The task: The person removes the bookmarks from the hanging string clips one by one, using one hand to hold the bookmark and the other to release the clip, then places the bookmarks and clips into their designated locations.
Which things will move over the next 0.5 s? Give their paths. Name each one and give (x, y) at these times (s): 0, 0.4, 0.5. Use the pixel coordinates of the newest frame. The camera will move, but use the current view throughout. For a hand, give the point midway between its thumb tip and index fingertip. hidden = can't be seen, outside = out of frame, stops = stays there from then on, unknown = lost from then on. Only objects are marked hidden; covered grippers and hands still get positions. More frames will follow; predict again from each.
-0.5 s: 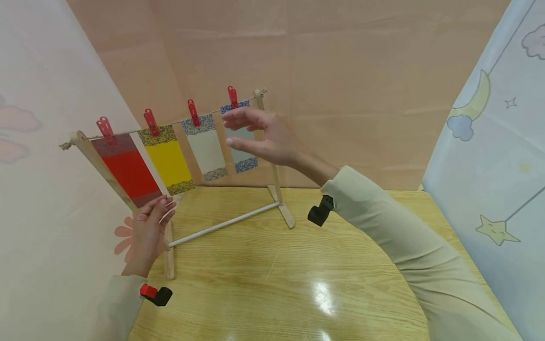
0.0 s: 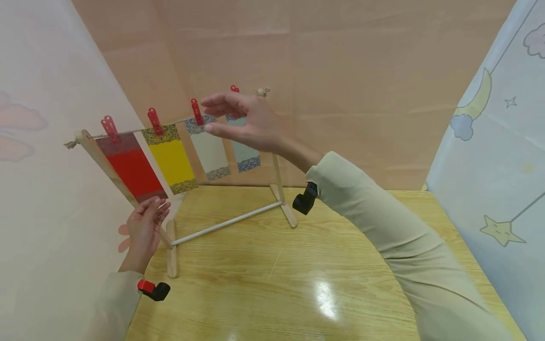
right hand: (206, 114) (188, 114) (185, 112)

